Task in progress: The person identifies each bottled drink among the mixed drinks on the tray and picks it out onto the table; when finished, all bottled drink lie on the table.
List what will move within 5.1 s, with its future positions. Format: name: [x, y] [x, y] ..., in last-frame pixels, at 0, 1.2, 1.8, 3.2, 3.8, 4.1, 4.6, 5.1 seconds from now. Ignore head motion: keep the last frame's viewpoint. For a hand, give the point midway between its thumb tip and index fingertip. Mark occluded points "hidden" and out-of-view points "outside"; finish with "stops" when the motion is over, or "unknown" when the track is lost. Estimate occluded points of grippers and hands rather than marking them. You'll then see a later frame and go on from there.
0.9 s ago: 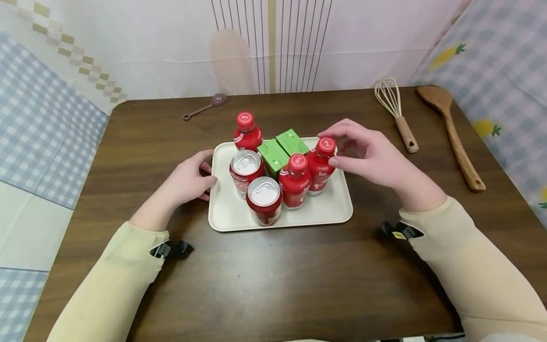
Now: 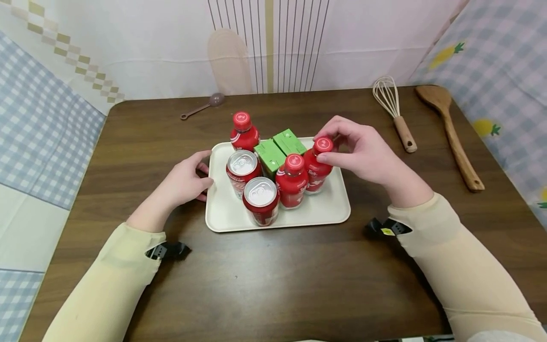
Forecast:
red drink bottle: [317, 166] [318, 167] [348, 137] [357, 129] stops
right hand: [320, 150] [321, 158] [356, 119] [343, 120] [293, 169] stops

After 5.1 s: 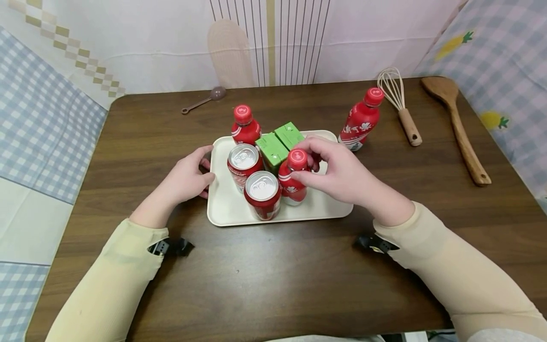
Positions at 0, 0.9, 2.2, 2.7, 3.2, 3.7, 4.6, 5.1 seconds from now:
red drink bottle: [294, 178] [294, 178] [294, 179] [294, 179] [296, 176] [338, 161] [370, 149] [369, 151]
right hand: [295, 167] [296, 168] [295, 167] [295, 166] [296, 165] [345, 143] [382, 133] [379, 135]

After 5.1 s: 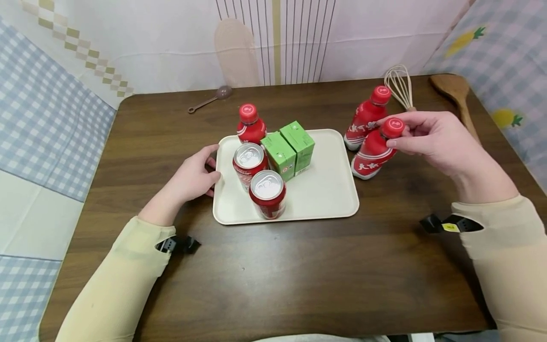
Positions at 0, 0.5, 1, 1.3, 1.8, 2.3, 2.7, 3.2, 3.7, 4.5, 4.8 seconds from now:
right hand: [386, 134] [392, 130] [341, 116] [270, 112] [247, 118] [246, 119] [243, 118] [247, 116] [247, 115] [243, 121] [244, 123]

